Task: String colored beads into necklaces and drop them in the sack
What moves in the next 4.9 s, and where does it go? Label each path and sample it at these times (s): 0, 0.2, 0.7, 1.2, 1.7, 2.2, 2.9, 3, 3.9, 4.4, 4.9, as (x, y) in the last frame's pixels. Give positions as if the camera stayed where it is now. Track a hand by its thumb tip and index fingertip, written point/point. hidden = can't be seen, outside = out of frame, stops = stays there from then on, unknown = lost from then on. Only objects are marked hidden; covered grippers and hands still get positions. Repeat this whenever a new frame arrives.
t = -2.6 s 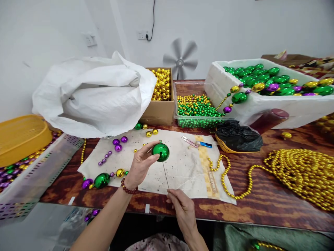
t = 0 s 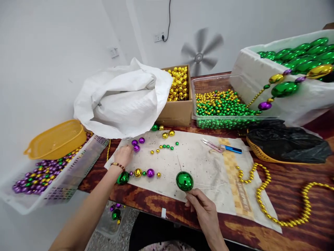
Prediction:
long beading needle: (181, 169) (179, 168) (171, 173) (171, 170) (177, 166) (215, 177) (313, 206) (313, 197) (236, 170) (209, 171) (198, 179)
large round green bead: (184, 181) (183, 182) (177, 185) (179, 184) (181, 177) (199, 198) hidden hidden (162, 170) stops
small light purple bead: hidden hidden (157, 152) (165, 155) (176, 163) hidden hidden hidden (170, 174) stops
medium gold bead: (165, 135) (165, 135) (165, 135) (165, 135) (165, 135) (165, 135) (165, 135) (165, 135) (167, 134) (192, 165) (191, 162)
left hand: (134, 150)/(135, 151) (130, 152)/(131, 151) (157, 151)/(161, 150) (165, 156)/(169, 151) (177, 161)/(179, 155) (208, 185)/(210, 195) (172, 172)/(170, 175) (171, 172)/(169, 174) (169, 138)/(170, 134) (192, 157)/(196, 160) (194, 169)/(192, 158)
right hand: (188, 194)/(185, 198) (187, 195)/(185, 199) (184, 198)/(181, 204) (187, 198)/(182, 202) (186, 190)/(187, 188) (220, 176)/(216, 177) (308, 195)/(303, 194) (300, 194)/(300, 188) (235, 184)/(228, 183) (207, 188)/(204, 187) (201, 194)/(196, 193)

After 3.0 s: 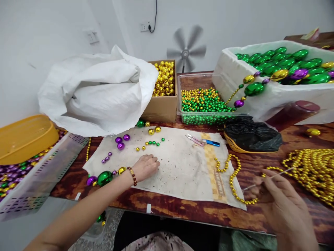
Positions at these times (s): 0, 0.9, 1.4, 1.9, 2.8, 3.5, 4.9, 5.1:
long beading needle: (268, 178) (213, 162) (191, 164) (181, 172) (175, 176) (171, 176) (172, 161) (171, 165)
medium gold bead: (151, 131) (152, 131) (175, 160) (174, 158) (167, 155) (166, 156) (176, 172) (175, 174)
left hand: (156, 168)/(155, 170) (154, 135)/(155, 130) (175, 152)/(179, 154) (177, 164)/(175, 153) (167, 159)/(167, 148) (166, 159)/(166, 149) (166, 136)/(168, 138) (165, 141)/(167, 142)
right hand: (259, 177)/(259, 173) (212, 174)/(206, 174) (188, 180)/(186, 179) (183, 186)/(179, 185) (180, 194)/(176, 194) (175, 191)/(171, 191) (180, 183)/(176, 185) (179, 185)/(175, 186)

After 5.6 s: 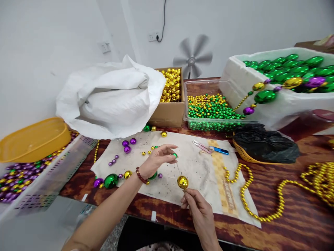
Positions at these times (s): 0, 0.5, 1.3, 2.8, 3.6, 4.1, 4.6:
long beading needle: (180, 172) (179, 166) (178, 168) (172, 170) hidden hidden hidden
medium gold bead: (183, 182) (183, 181) (182, 183) (176, 186) (177, 181) (184, 180) (179, 182)
small green bead: (175, 155) (181, 172) (180, 175) (174, 177) (176, 173) (183, 173) (176, 174)
medium purple bead: (133, 141) (134, 141) (170, 151) (168, 152) (175, 162) (182, 163) (174, 164)
small gold bead: (152, 148) (152, 148) (152, 148) (152, 148) (152, 148) (152, 148) (159, 147)
left hand: (176, 157)/(177, 149) (133, 143)/(135, 137) (169, 153)/(170, 145) (166, 154)/(167, 146) (174, 166)/(175, 156) (151, 147)/(153, 146) (158, 146)/(158, 145)

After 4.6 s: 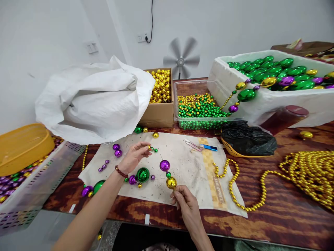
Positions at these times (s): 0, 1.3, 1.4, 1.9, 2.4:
medium purple bead: (164, 165) (172, 164) (177, 166) (194, 182) hidden
small gold bead: (151, 149) (171, 155) (180, 159) hidden hidden
left hand: (149, 147)/(150, 146) (172, 153)/(175, 152) (183, 155)/(186, 156) (205, 179)/(206, 181) (205, 179)/(205, 184)
right hand: (175, 190)/(173, 196) (174, 189)/(173, 195) (183, 185)/(181, 188) (227, 168)/(224, 172) (214, 171)/(213, 173)

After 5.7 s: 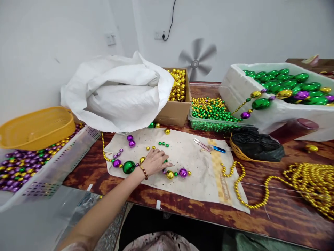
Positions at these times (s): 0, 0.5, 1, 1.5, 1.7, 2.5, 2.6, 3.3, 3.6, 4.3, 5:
long beading needle: hidden hidden hidden (202, 175) (202, 181) (197, 191) (197, 191) hidden hidden hidden hidden
large oval green bead: (151, 125) (153, 126) (154, 127) (190, 153) (192, 150) (191, 150) (192, 151) (200, 166) (202, 175) (200, 176) (195, 179)
small gold bead: (153, 148) (153, 148) (153, 148) (153, 148) (153, 148) (153, 148) (153, 148) (153, 148) (153, 148) (157, 142) (181, 147)
left hand: (172, 164)/(167, 160) (152, 128)/(152, 122) (156, 130)/(156, 122) (192, 154)/(190, 144) (190, 143)/(191, 142) (188, 141)/(191, 142) (189, 142)/(191, 142) (201, 162)/(200, 156) (205, 172)/(203, 162) (160, 144)/(161, 144) (184, 148)/(186, 145)

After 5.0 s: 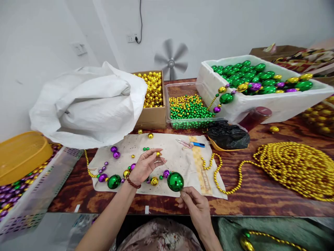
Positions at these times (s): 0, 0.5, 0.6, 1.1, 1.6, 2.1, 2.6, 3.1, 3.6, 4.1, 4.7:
large oval green bead: (175, 181) (177, 180) (177, 180) (177, 179) (178, 179) (177, 178) (176, 181) (178, 181) (178, 175) (190, 172) (189, 166)
small gold bead: (158, 154) (138, 151) stops
small light purple bead: (100, 171) hidden hidden hidden (103, 156) (125, 155) (159, 153) (161, 153) (169, 158) hidden hidden
small light purple bead: (106, 164) hidden hidden hidden (104, 162) (118, 159) (132, 156) (146, 153) stops
left hand: (160, 155)/(163, 151) (135, 151)/(136, 151) (125, 153)/(127, 153) (110, 167)/(111, 163) (110, 157)/(111, 155) (148, 153)/(150, 153) (158, 153)/(160, 151) (159, 151)/(162, 153) (169, 155)/(171, 155) (198, 159)/(198, 165) (209, 159)/(205, 166)
right hand: (183, 192)/(180, 199) (182, 191)/(181, 194) (182, 191)/(181, 193) (181, 189)/(180, 192) (182, 188)/(181, 192) (183, 188)/(182, 193) (183, 189)/(181, 197) (184, 190)/(182, 197) (184, 183)/(183, 189) (200, 161)/(199, 159) (217, 147)/(213, 152)

